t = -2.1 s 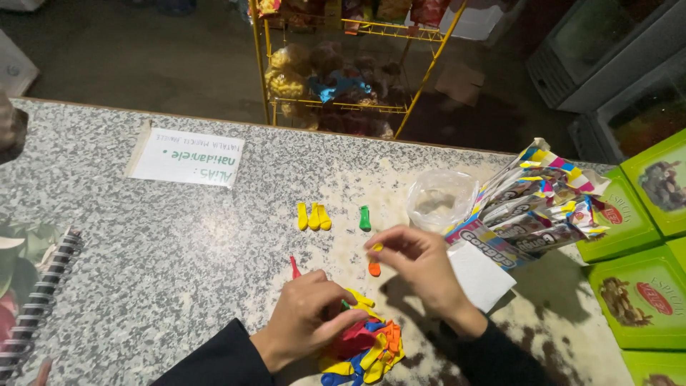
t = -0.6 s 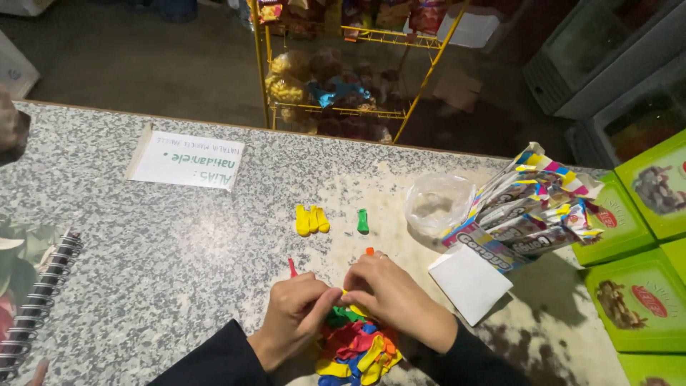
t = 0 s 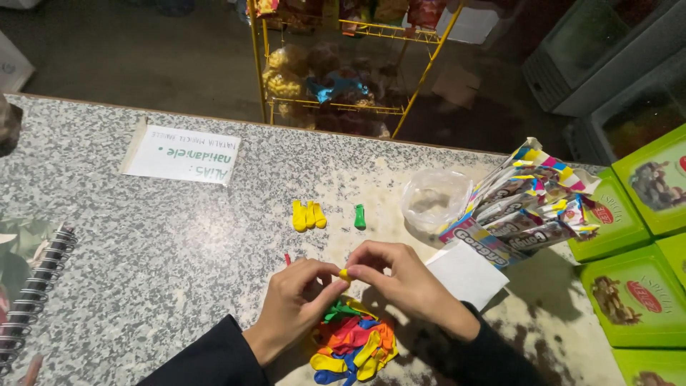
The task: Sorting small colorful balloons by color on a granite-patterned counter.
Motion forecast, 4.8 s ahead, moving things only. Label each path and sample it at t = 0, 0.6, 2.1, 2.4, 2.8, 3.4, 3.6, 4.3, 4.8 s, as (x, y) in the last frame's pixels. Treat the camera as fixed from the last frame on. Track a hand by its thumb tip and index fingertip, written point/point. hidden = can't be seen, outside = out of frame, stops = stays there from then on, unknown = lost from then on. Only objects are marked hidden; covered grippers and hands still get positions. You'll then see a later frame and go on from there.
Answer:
yellow balloon: (344, 274) (334, 269) (333, 281) (340, 288) (331, 281) (383, 260) (377, 263) (333, 270) (344, 259)
left hand: (346, 284)/(344, 278) (336, 279)/(339, 274) (337, 289)/(328, 303) (342, 299)/(343, 297) (348, 297)/(344, 279) (354, 302)/(350, 308) (355, 300)/(349, 305) (333, 280)/(337, 274) (333, 274)/(343, 262)
right hand: (347, 271)/(347, 274) (332, 274)/(332, 272) (339, 278)/(332, 277) (338, 287)/(333, 284) (333, 282)/(333, 278) (430, 209)/(426, 206) (399, 222)/(399, 225) (339, 289)/(350, 279) (345, 276)/(354, 271)

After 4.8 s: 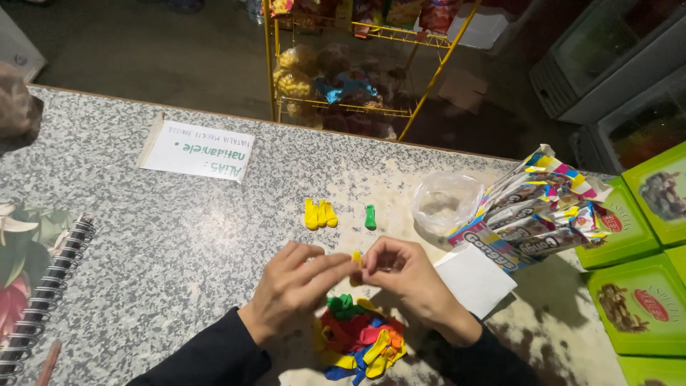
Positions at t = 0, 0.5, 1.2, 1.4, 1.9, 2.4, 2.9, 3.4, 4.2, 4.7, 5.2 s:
yellow balloon: (357, 259) (333, 214) stops
yellow balloon: (367, 305) (367, 305) (367, 305) (367, 305) (371, 296) (374, 287) (362, 273) (357, 270) (353, 265) (357, 275) (368, 281)
left hand: (346, 274)/(356, 263) (379, 365)/(375, 344) (364, 326)/(357, 317) (335, 268)/(344, 272) (366, 278)/(368, 282) (372, 288)/(371, 286) (359, 274)/(361, 284) (362, 278)/(358, 285) (350, 274)/(352, 280) (359, 281)/(350, 270) (343, 269)/(343, 278)
right hand: (357, 276)/(366, 272) (335, 224)/(329, 210) (349, 233)/(346, 223) (365, 290)/(366, 286) (363, 311)/(374, 299) (365, 283)/(371, 279) (356, 279)/(354, 279) (356, 273)/(357, 272) (351, 279)/(342, 265) (355, 287)/(353, 289) (388, 303)/(395, 298)

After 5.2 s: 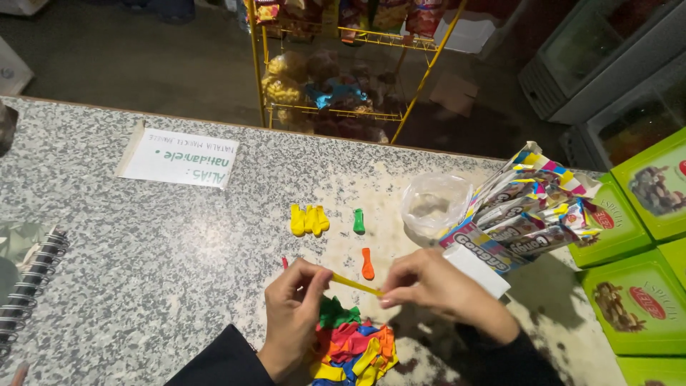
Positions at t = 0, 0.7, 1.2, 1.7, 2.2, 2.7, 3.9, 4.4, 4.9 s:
yellow balloon: (356, 285) (350, 264) (315, 225) (309, 225) stops
green balloon: hidden hidden hidden (344, 317) (334, 305) (336, 285) (340, 266) (328, 268) (335, 278)
left hand: (330, 274)/(331, 283) (342, 275)/(335, 273) (374, 333)/(352, 342) (340, 280)/(334, 318) (304, 259)/(326, 292) (323, 269)/(331, 284) (329, 273)/(331, 305) (331, 272)/(342, 291) (346, 284)/(341, 292)
right hand: (378, 308)/(385, 303) (359, 261)/(357, 257) (321, 231)/(327, 231) (316, 197)/(313, 176) (329, 316)/(346, 304) (340, 288)/(341, 288) (340, 255)/(340, 256) (330, 284)/(325, 272) (340, 284)/(338, 281)

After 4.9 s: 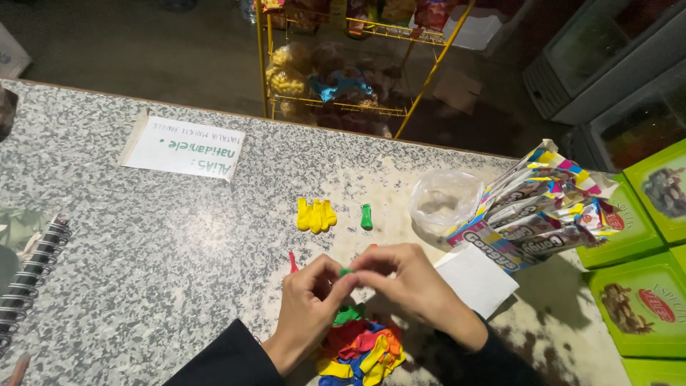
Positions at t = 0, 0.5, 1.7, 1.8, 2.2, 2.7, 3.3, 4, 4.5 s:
green balloon: (345, 272) (357, 286) (385, 222) (386, 232) (376, 219) stops
left hand: (356, 279)/(350, 287) (345, 270)/(342, 295) (334, 260)/(344, 278) (326, 258)/(343, 275) (318, 257)/(340, 278) (318, 255)/(342, 272) (319, 256)/(339, 276) (336, 264)/(344, 282) (328, 262)/(342, 273)
right hand: (348, 279)/(346, 276) (366, 307)/(372, 302) (391, 225)/(397, 222) (393, 228)/(394, 229) (389, 206)/(385, 209) (348, 308)/(352, 294) (348, 321)/(352, 316) (360, 279)/(362, 287) (363, 334)/(353, 321)

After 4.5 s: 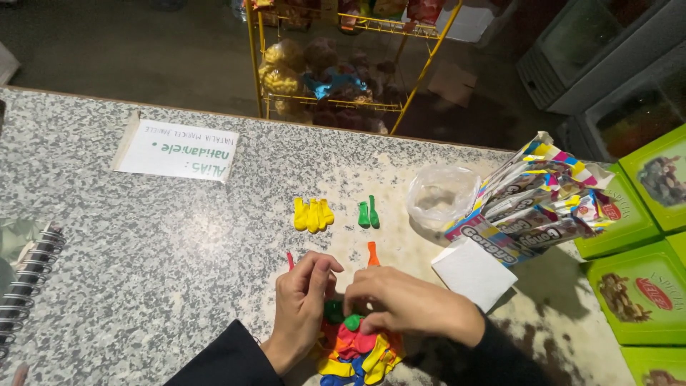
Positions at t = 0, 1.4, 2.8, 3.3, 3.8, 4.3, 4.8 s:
green balloon: (353, 322) (352, 280) (343, 267) (403, 237) (359, 292) (369, 252) (377, 222)
left hand: (324, 262)/(339, 273) (345, 272)/(344, 292) (352, 278)/(344, 294) (367, 295)/(366, 301) (351, 285)/(360, 271) (353, 283)/(360, 260) (342, 270)/(339, 248)
right hand: (363, 333)/(353, 320) (344, 264)/(344, 270) (345, 266)/(338, 268) (440, 197)/(437, 189) (368, 318)/(363, 319) (349, 290)/(365, 264) (377, 217)/(370, 207)

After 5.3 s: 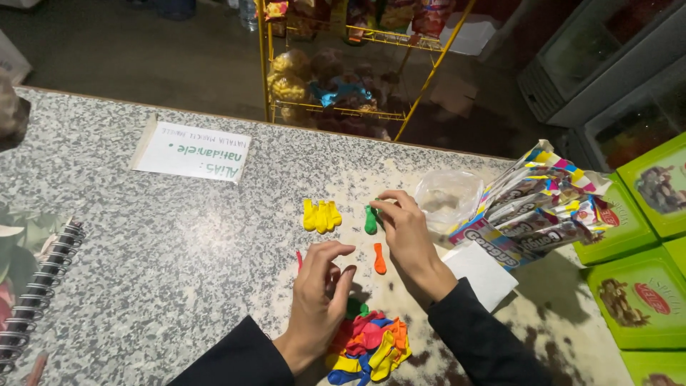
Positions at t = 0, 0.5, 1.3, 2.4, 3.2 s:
red balloon: (361, 323) (361, 323) (375, 274) (377, 269) (372, 272)
left hand: (351, 269)/(353, 252) (344, 262)/(352, 259) (371, 282)/(376, 277) (359, 274)/(355, 286) (378, 295)/(371, 298)
right hand: (383, 216)/(371, 203) (372, 316)/(370, 301) (381, 265)/(380, 238) (384, 260)/(380, 261) (372, 274)/(372, 275)

